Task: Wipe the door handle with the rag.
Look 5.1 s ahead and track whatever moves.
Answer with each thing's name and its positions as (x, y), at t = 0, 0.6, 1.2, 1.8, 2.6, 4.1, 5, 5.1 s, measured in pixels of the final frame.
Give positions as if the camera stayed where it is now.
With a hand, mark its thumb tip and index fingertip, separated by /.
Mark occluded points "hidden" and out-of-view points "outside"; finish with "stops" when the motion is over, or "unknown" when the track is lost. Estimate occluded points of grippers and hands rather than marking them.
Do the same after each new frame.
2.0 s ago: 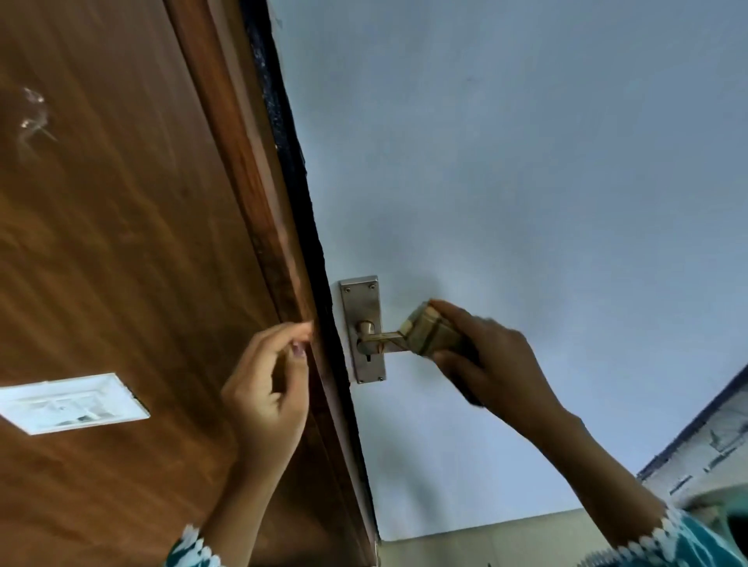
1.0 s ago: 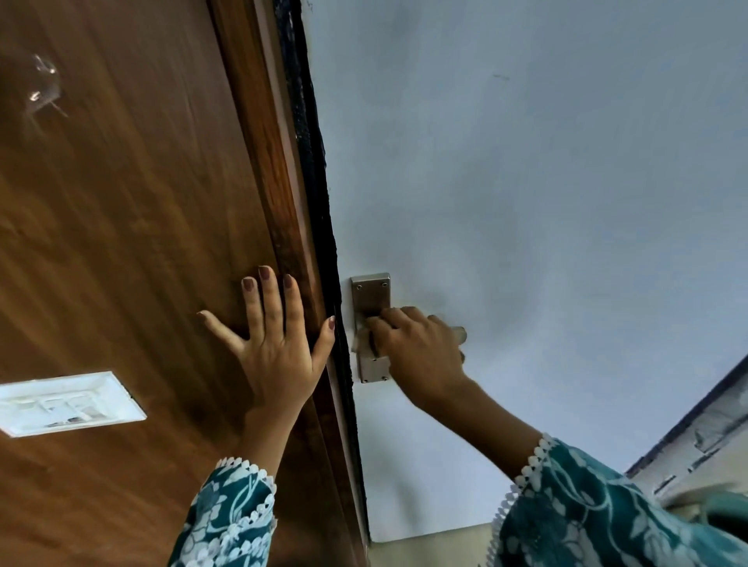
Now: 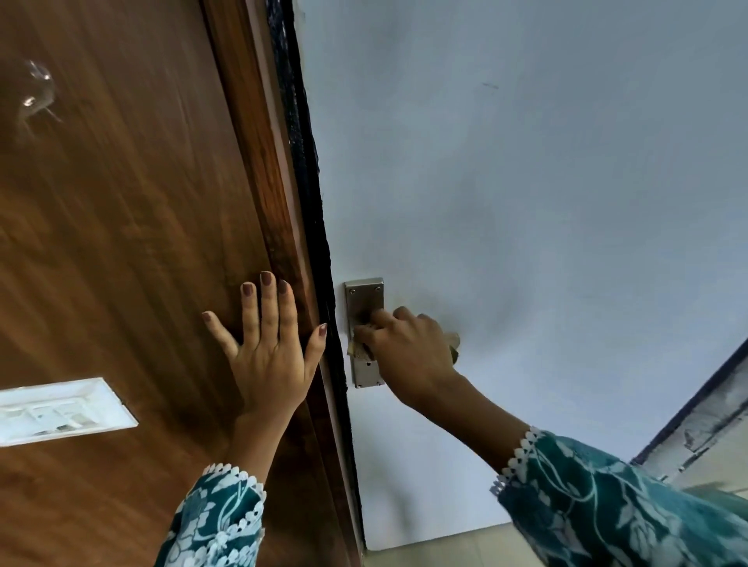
olive-brown checked rag: (365, 345) (422, 341) (459, 374) (438, 387) (426, 386) (356, 387) (452, 358) (444, 356)
left hand: (322, 319)/(281, 277) (318, 319)/(277, 276) (318, 320)/(277, 279) (319, 321)/(278, 281) (297, 330)/(276, 287) stops
right hand: (381, 345)/(358, 325) (453, 345)/(414, 322) (471, 359)/(458, 328) (454, 370)/(439, 345) (440, 356)/(420, 339) (367, 360)/(336, 355) (448, 365)/(458, 336) (437, 366)/(448, 337)

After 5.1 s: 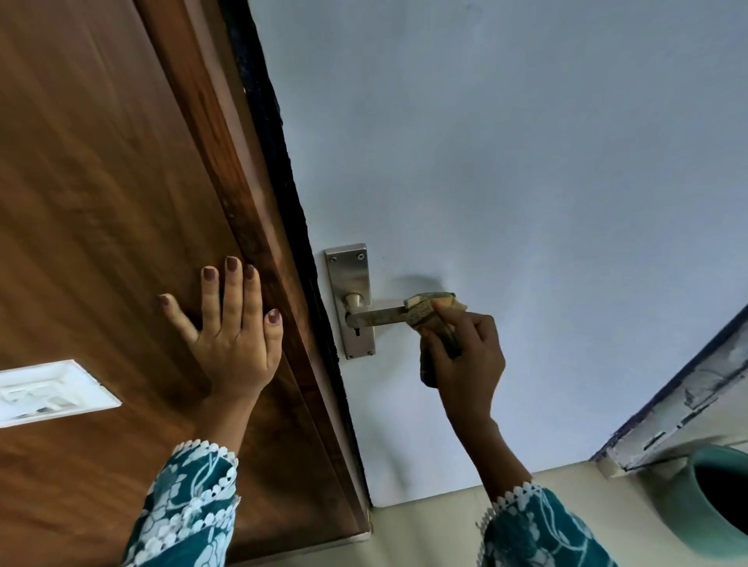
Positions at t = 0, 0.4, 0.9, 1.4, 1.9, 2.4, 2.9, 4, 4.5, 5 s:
olive-brown checked rag: (434, 324) (397, 330) (357, 337) (431, 323) (348, 332) (421, 327) (347, 339) (341, 302) (372, 310) (328, 314)
left hand: (269, 304)/(247, 261) (269, 306)/(241, 262) (270, 305)/(245, 261) (275, 307)/(246, 263) (275, 307)/(245, 265) (276, 306)/(246, 263) (276, 309)/(248, 264) (275, 302)/(246, 260) (279, 306)/(251, 262) (286, 307)/(246, 265)
right hand: (427, 334)/(437, 304) (399, 343)/(405, 310) (353, 344)/(361, 318) (425, 325)/(442, 305) (345, 344)/(351, 323) (413, 339)/(422, 312) (348, 349)/(349, 331) (351, 342)/(335, 287) (401, 330)/(393, 296) (345, 325)/(338, 303)

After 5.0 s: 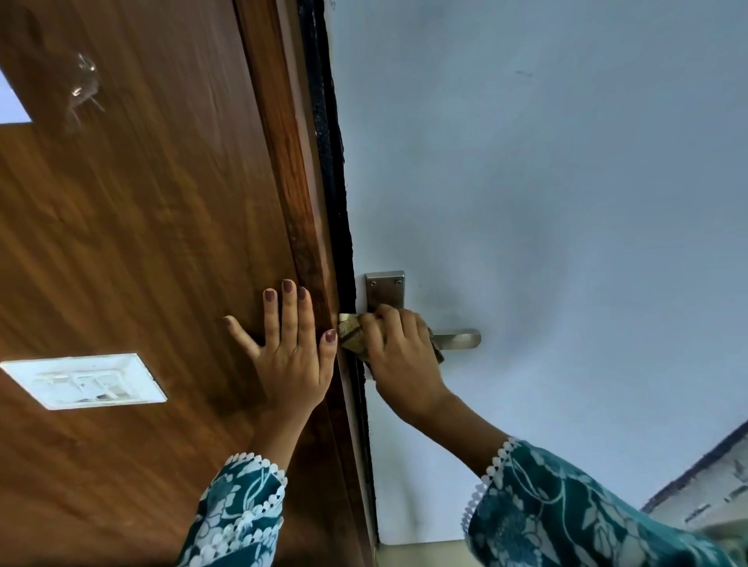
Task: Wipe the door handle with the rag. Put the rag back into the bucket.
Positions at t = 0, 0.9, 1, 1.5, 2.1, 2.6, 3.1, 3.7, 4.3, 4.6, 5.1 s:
olive-brown checked rag: (362, 336) (368, 338) (385, 338) (464, 336) (383, 359) (443, 349) (372, 355) (515, 341) (663, 405) outside outside
left hand: (327, 325)/(297, 283) (324, 322)/(295, 281) (322, 324)/(294, 283) (319, 329)/(299, 289) (321, 330)/(298, 290) (319, 332)/(298, 292) (317, 330)/(297, 289) (390, 355)/(380, 303) (658, 390)/(666, 378) outside outside
right hand: (378, 348)/(372, 326) (387, 342)/(383, 321) (405, 349)/(400, 321) (465, 347)/(473, 314) (391, 353)/(389, 337) (454, 344)/(446, 330) (379, 348)/(373, 334) (529, 337)/(521, 333) (676, 424)/(655, 379) outside outside

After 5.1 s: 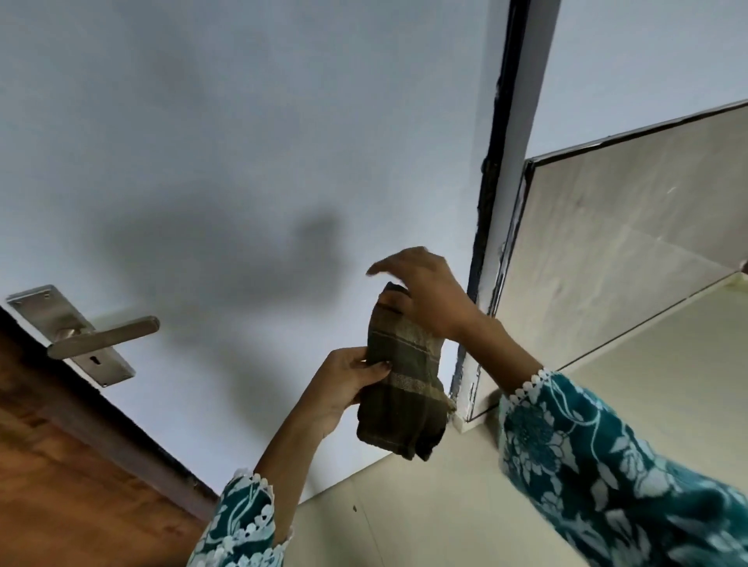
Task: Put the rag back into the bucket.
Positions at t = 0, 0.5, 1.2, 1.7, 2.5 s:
olive-brown checked rag: (403, 374) (433, 351) (535, 359) (598, 364) (520, 440)
left hand: (390, 362)/(393, 355) (416, 340)/(426, 336) (522, 361)/(517, 333) (588, 361)/(579, 357) (510, 401)/(510, 398)
right hand: (383, 292)/(370, 272) (446, 349)/(454, 336) (538, 359)/(543, 350) (605, 362)/(596, 353) (526, 431)/(530, 431)

